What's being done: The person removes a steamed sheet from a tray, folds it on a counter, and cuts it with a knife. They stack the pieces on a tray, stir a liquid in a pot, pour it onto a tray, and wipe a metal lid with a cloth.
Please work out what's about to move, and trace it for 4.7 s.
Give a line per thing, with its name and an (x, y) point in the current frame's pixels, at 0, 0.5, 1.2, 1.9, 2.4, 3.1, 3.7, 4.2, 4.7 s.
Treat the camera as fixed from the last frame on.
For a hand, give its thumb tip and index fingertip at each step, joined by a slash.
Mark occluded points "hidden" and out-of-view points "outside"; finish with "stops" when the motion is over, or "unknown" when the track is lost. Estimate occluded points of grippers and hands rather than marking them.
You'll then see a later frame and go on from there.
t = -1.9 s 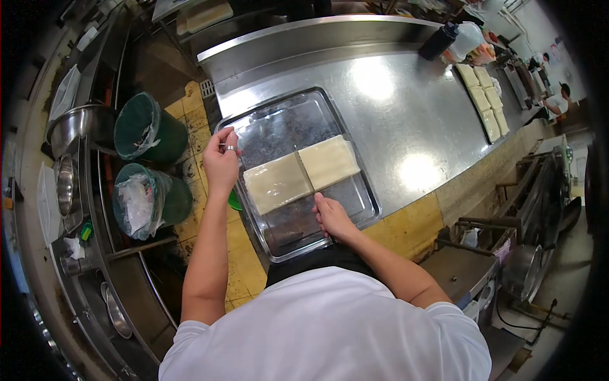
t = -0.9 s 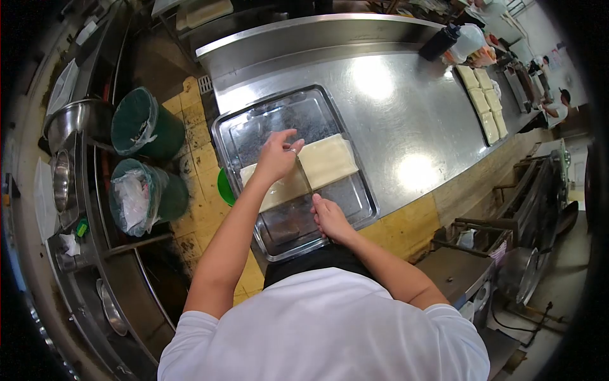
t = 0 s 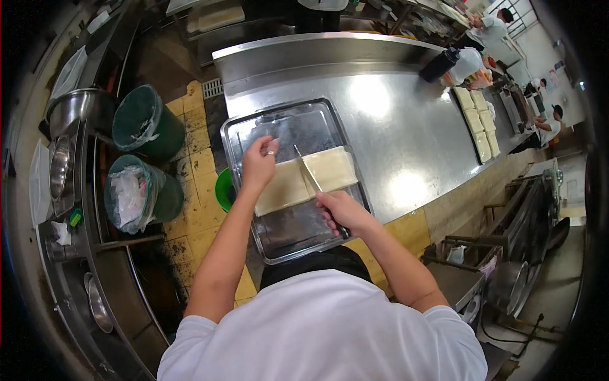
steel cleaver with black handle: (312, 178) (304, 229) (300, 234) stops
folded steamed rice sheet: (332, 169) (332, 169) (326, 172) (327, 173) (338, 192) (340, 212) (336, 212) (338, 213) (360, 224)
left hand: (276, 142)/(269, 138) (244, 180)/(242, 176) (293, 194)/(290, 189) (293, 205)/(289, 199) (274, 179)/(270, 171) (280, 178)/(269, 169) (281, 182)/(271, 173) (277, 184)/(279, 180) (287, 191)/(290, 186)
right hand: (317, 193)/(321, 211) (331, 236)/(328, 224) (323, 160)/(324, 154) (332, 171)/(321, 174) (346, 189)/(333, 186) (351, 213)/(338, 204) (345, 213)/(333, 203) (347, 216)/(335, 204) (373, 228)/(361, 213)

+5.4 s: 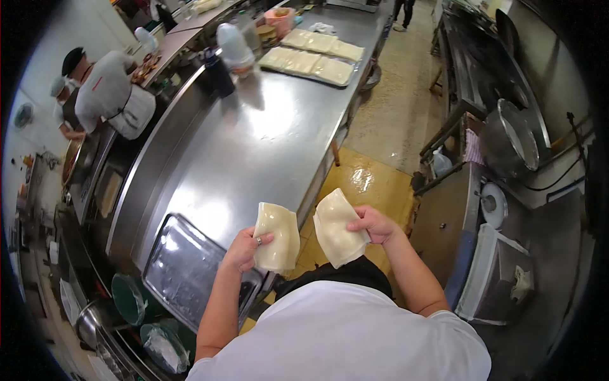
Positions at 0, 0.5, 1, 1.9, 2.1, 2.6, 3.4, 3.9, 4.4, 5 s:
folded steamed rice sheet: (341, 228) (406, 151) (408, 76) (389, 31) (383, 28) (354, 40) (334, 69) stops
folded steamed rice sheet: (277, 237) (357, 153) (368, 74) (347, 49) stops
left hand: (272, 236)/(276, 229) (357, 147)/(358, 146) (369, 70)/(371, 72) (343, 45)/(340, 47) (338, 40)/(334, 41) (346, 44)/(342, 46) (327, 72)/(327, 74) (329, 73)/(328, 75) (320, 59)/(311, 60) (345, 47)/(342, 52)
right hand: (349, 227)/(336, 217) (416, 149)/(403, 143) (415, 71)/(407, 72) (393, 27)/(387, 30) (385, 24)/(379, 27) (355, 31)/(348, 38) (334, 59)/(330, 59) (336, 60)/(332, 60) (338, 36)/(335, 35) (350, 39)/(349, 40)

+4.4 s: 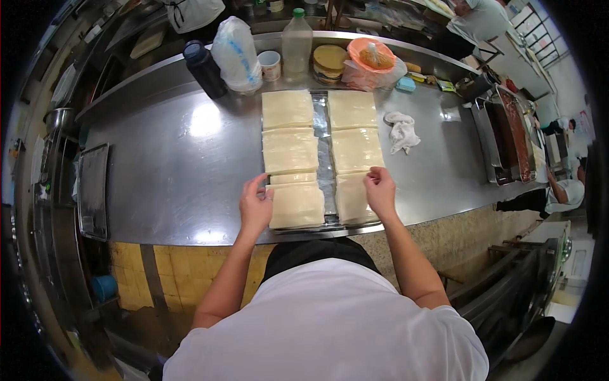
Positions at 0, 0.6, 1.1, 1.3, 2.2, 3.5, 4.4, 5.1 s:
folded steamed rice sheet: (355, 198) (360, 197) (361, 197) (360, 198) (366, 207) (361, 200) (343, 188) (343, 188)
left hand: (271, 189)/(264, 176) (356, 197)/(349, 194) (361, 194)/(358, 193) (361, 196)/(357, 191) (366, 203)/(365, 200) (350, 194)/(342, 180) (191, 288)/(191, 283) (135, 309)/(135, 306)
right hand: (367, 177)/(371, 170) (386, 192)/(389, 188) (387, 191)/(388, 189) (387, 191)/(387, 190) (390, 204)/(382, 198) (385, 193)/(395, 174) (206, 293)/(203, 282) (128, 303)/(127, 298)

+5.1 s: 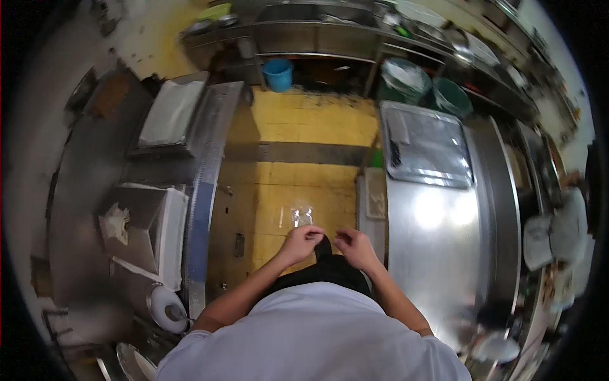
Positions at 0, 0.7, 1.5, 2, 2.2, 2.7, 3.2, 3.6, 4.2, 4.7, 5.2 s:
long metal ladle: hidden hidden hidden hidden hidden hidden hidden (130, 364) (137, 375) (142, 380) (149, 371)
left hand: (321, 237)/(322, 232) (222, 152)/(224, 157) (179, 131)/(181, 133) (183, 132)/(183, 134) (189, 134)/(187, 134) (222, 188)/(217, 193) (252, 265)/(250, 275) (243, 334)/(245, 343) outside outside outside
right hand: (337, 241)/(340, 233) (242, 141)/(241, 137) (184, 105)/(183, 107) (189, 124)/(192, 125) (187, 122)/(190, 123) (194, 146)/(190, 145) (240, 265)/(234, 279) (229, 345)/(224, 359) outside outside (133, 379)/(129, 375)

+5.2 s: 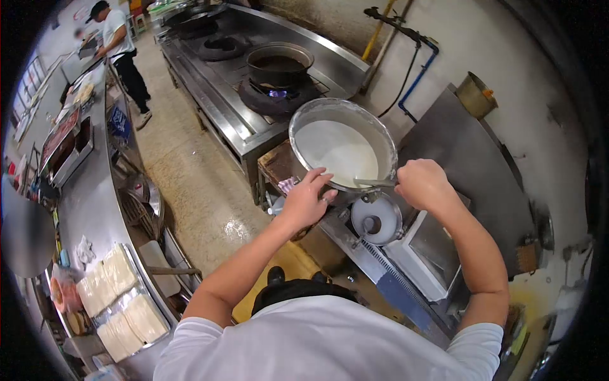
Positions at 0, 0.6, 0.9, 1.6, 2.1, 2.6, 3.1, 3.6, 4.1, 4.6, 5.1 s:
long metal ladle: (373, 182) (368, 164) (385, 175) (381, 170) (358, 171) (377, 180) (377, 168) (358, 170) (377, 180) (366, 174) (381, 164)
right hand: (406, 189)/(410, 189) (395, 191)/(395, 182) (416, 179)/(425, 181) (408, 188)/(407, 185) (382, 195)/(384, 193) (399, 180)/(410, 186) (404, 191)/(404, 191) (382, 195)/(384, 193) (399, 184)/(406, 187) (394, 192)/(401, 203) (412, 207)/(409, 208)

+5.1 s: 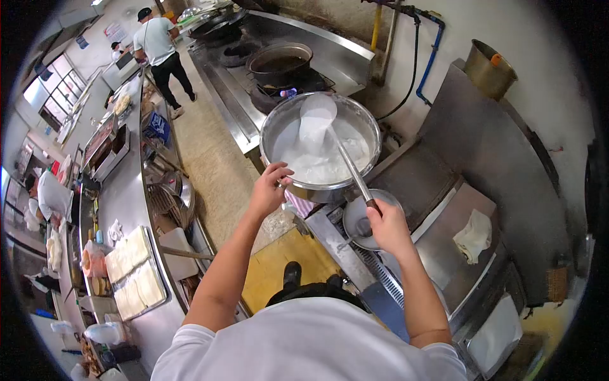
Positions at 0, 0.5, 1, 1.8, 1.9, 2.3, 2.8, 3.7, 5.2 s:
long metal ladle: (344, 157) (348, 154) (318, 183) (331, 160) (337, 161) (326, 179) (321, 170) (332, 168) (344, 190)
left hand: (290, 178)/(291, 173) (290, 180)/(290, 174) (287, 180)/(288, 174) (285, 181)/(287, 174) (285, 181)/(286, 174) (285, 181)/(286, 176) (287, 181)/(287, 175) (284, 182)/(286, 175) (393, 294)/(395, 285)
right hand: (370, 209)/(370, 210) (371, 196)/(377, 187) (371, 220)/(373, 210) (351, 188)/(355, 179) (358, 186)/(363, 185) (346, 178)/(355, 181) (341, 196)/(341, 206) (349, 215)/(358, 198) (483, 236)/(484, 238)

